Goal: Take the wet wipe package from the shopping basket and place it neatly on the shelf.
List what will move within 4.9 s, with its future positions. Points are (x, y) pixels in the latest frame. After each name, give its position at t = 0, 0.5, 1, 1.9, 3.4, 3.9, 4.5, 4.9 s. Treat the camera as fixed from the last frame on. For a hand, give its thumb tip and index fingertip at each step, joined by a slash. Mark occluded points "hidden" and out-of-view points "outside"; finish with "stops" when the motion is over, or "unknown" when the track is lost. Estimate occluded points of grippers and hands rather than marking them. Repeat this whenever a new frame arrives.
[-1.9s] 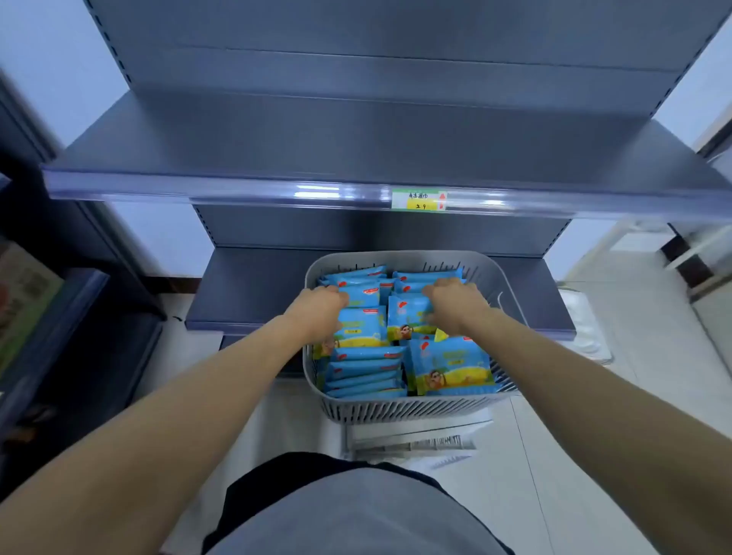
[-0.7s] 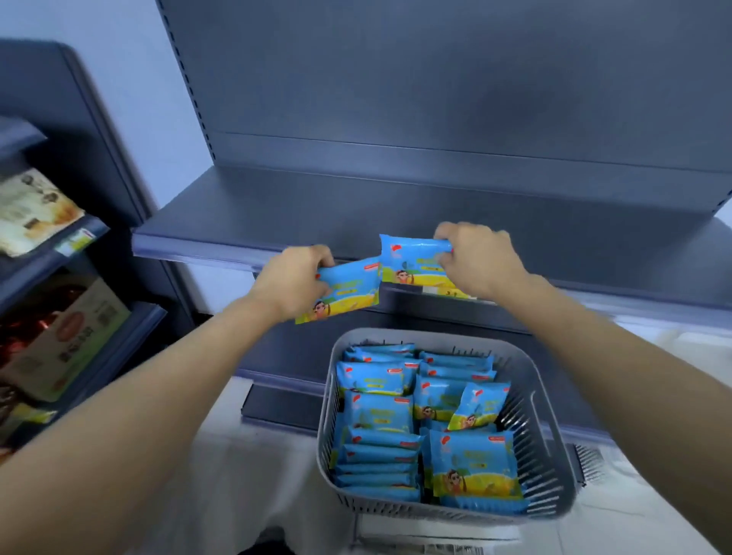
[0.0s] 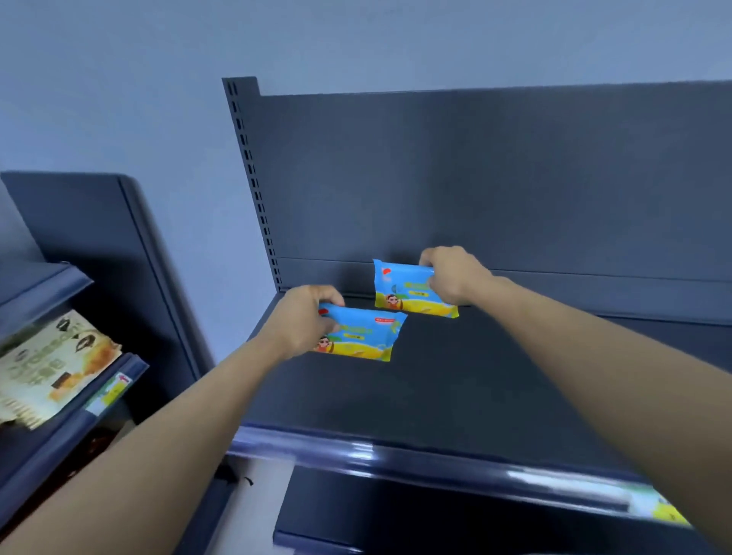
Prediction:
blue and yellow wet wipe pack: (359, 333) (328, 310) (338, 304) (349, 315) stops
blue and yellow wet wipe pack: (412, 289) (344, 280) (343, 273) (350, 279) stops
blue and yellow wet wipe pack: outside outside outside outside outside outside outside (367, 405)
blue and yellow wet wipe pack: hidden hidden hidden hidden outside outside (624, 439) (406, 322)
left hand: (331, 327)/(340, 318) (305, 301)/(313, 290) (320, 290)/(325, 275) (357, 279)/(354, 259) outside outside (505, 509)/(510, 500) (330, 382)/(343, 376)
right hand: (444, 275)/(427, 269) (359, 269)/(357, 267) (369, 264)/(361, 260) (404, 279)/(400, 261) outside outside (658, 441)/(629, 403) (435, 328)/(426, 312)

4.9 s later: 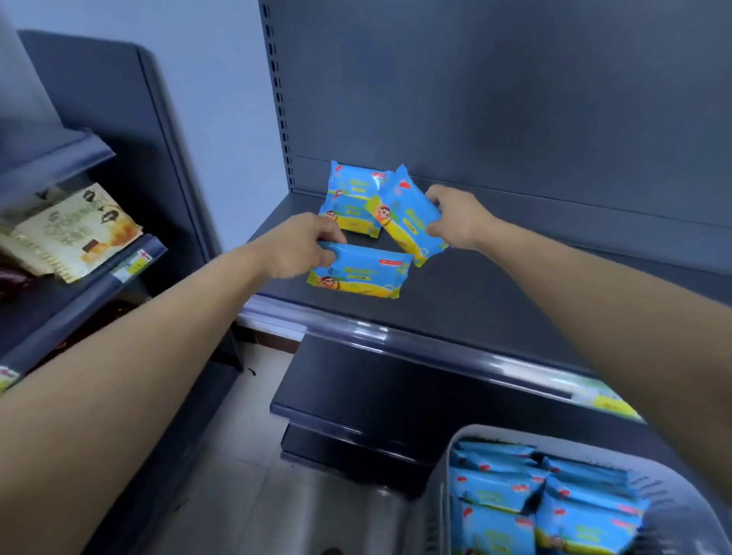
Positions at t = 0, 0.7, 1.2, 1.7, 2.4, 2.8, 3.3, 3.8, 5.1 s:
blue and yellow wet wipe pack: (359, 271) (324, 236) (341, 237) (341, 207) stops
blue and yellow wet wipe pack: (407, 215) (344, 205) stops
blue and yellow wet wipe pack: hidden hidden hidden hidden (492, 486) (492, 486) (495, 487) (513, 453) (298, 250)
blue and yellow wet wipe pack: hidden hidden hidden hidden (607, 550) (607, 550) (581, 538) (628, 462) (336, 228)
left hand: (330, 256)/(341, 253) (305, 232)/(313, 219) (325, 224)/(325, 204) (357, 182)/(354, 155) (602, 445)/(588, 402) (519, 508)/(512, 468) (471, 487)/(477, 460) (509, 444)/(508, 430) (287, 243)/(293, 232)
right hand: (433, 227)/(427, 212) (367, 207)/(365, 193) (382, 199)/(382, 187) (405, 199)/(411, 158) (634, 430)/(639, 376) (612, 515)/(598, 480) (626, 534)/(605, 507) (657, 438)/(637, 422) (350, 227)/(361, 222)

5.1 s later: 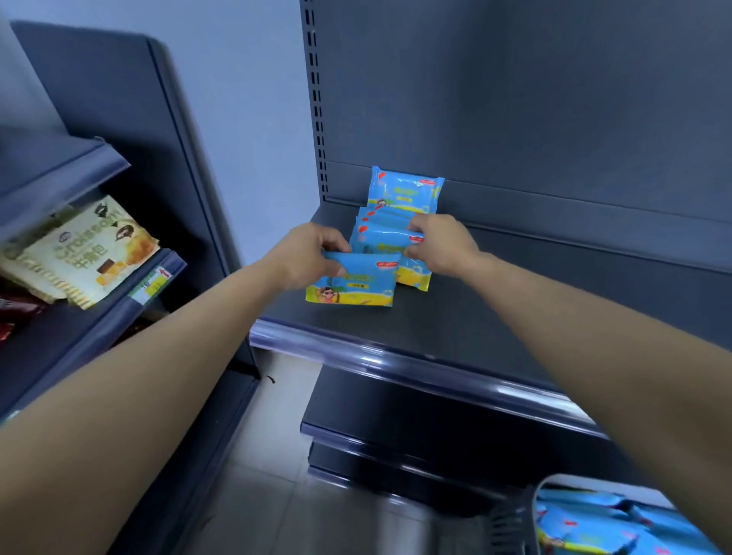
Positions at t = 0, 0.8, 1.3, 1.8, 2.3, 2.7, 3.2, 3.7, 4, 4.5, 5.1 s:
blue and yellow wet wipe pack: (355, 280) (378, 269) (391, 278) stops
blue and yellow wet wipe pack: (574, 524) (574, 524) (574, 524) (574, 524) (574, 524) (584, 529) (583, 538) (594, 416) (459, 324) (356, 299) (380, 284)
blue and yellow wet wipe pack: outside outside outside outside outside outside outside outside (605, 308) (401, 274) (397, 249)
left hand: (341, 273)/(348, 259) (369, 264)/(365, 223) (488, 237)/(498, 175) outside outside/(664, 535) outside/(578, 512) (578, 546)/(574, 523) (582, 426)/(591, 412) (433, 329)/(425, 313) (326, 296)/(321, 283) (361, 272)/(358, 248)
right hand: (409, 249)/(420, 243) (441, 236)/(432, 214) (550, 230)/(563, 185) outside outside outside/(726, 552) outside outside (655, 295)/(635, 282) (418, 282)/(430, 279) (447, 248)/(434, 234)

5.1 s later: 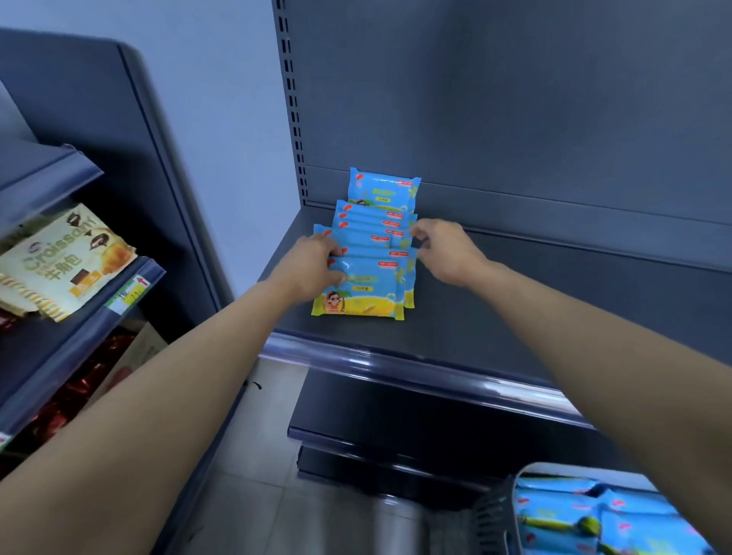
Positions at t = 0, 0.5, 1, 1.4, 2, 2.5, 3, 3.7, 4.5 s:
blue and yellow wet wipe pack: (377, 252) (396, 267) stops
blue and yellow wet wipe pack: hidden hidden (539, 499) (539, 499) (539, 499) (546, 504) (584, 483) (513, 269) (461, 240)
blue and yellow wet wipe pack: hidden hidden (669, 551) (669, 551) (669, 551) (648, 550) (721, 511) (623, 234) (483, 212)
left hand: (343, 275)/(339, 252) (410, 257)/(402, 218) outside outside (579, 541)/(569, 497) (545, 523)/(536, 480) (600, 497)/(586, 487) (508, 272)/(503, 260) (461, 219)/(458, 203)
right hand: (426, 249)/(413, 236) (477, 245)/(483, 218) outside outside outside/(684, 513) outside/(684, 522) outside (666, 224)/(648, 208) (512, 200)/(514, 190)

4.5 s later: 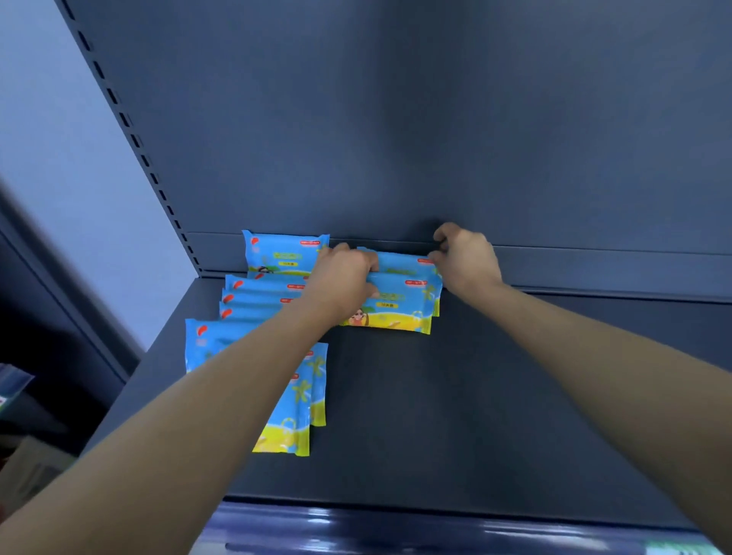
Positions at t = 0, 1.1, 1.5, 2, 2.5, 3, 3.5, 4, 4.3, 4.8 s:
blue and yellow wet wipe pack: (387, 303) (417, 330) stops
blue and yellow wet wipe pack: (406, 269) (418, 285) stops
blue and yellow wet wipe pack: outside outside outside outside outside outside outside (416, 400) (410, 360) (403, 348)
blue and yellow wet wipe pack: outside outside outside outside outside outside (701, 487) (435, 335) (407, 304) (422, 328)
left hand: (379, 284)/(374, 262) (549, 349)/(576, 267) unknown
right hand: (437, 252)/(438, 239) (653, 331)/(690, 243) unknown

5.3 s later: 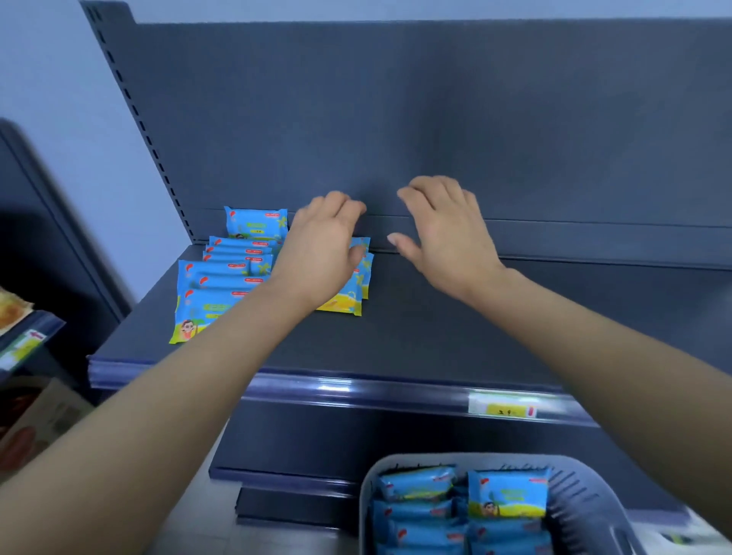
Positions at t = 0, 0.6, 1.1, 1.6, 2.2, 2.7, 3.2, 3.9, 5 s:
blue and yellow wet wipe pack: outside outside outside outside outside outside (433, 500) (304, 330) (335, 311)
blue and yellow wet wipe pack: outside outside outside outside outside outside (515, 420) (346, 293) (349, 275)
left hand: (361, 242)/(359, 206) (568, 293)/(606, 169) outside/(497, 495) outside outside outside (432, 489)/(434, 472) (299, 310)/(312, 304) (342, 293)/(345, 257)
right hand: (397, 235)/(407, 196) (645, 289)/(699, 177) outside/(542, 487) outside outside outside/(530, 527) (540, 412)/(524, 380) (354, 301)/(348, 275) (381, 262)/(379, 238)

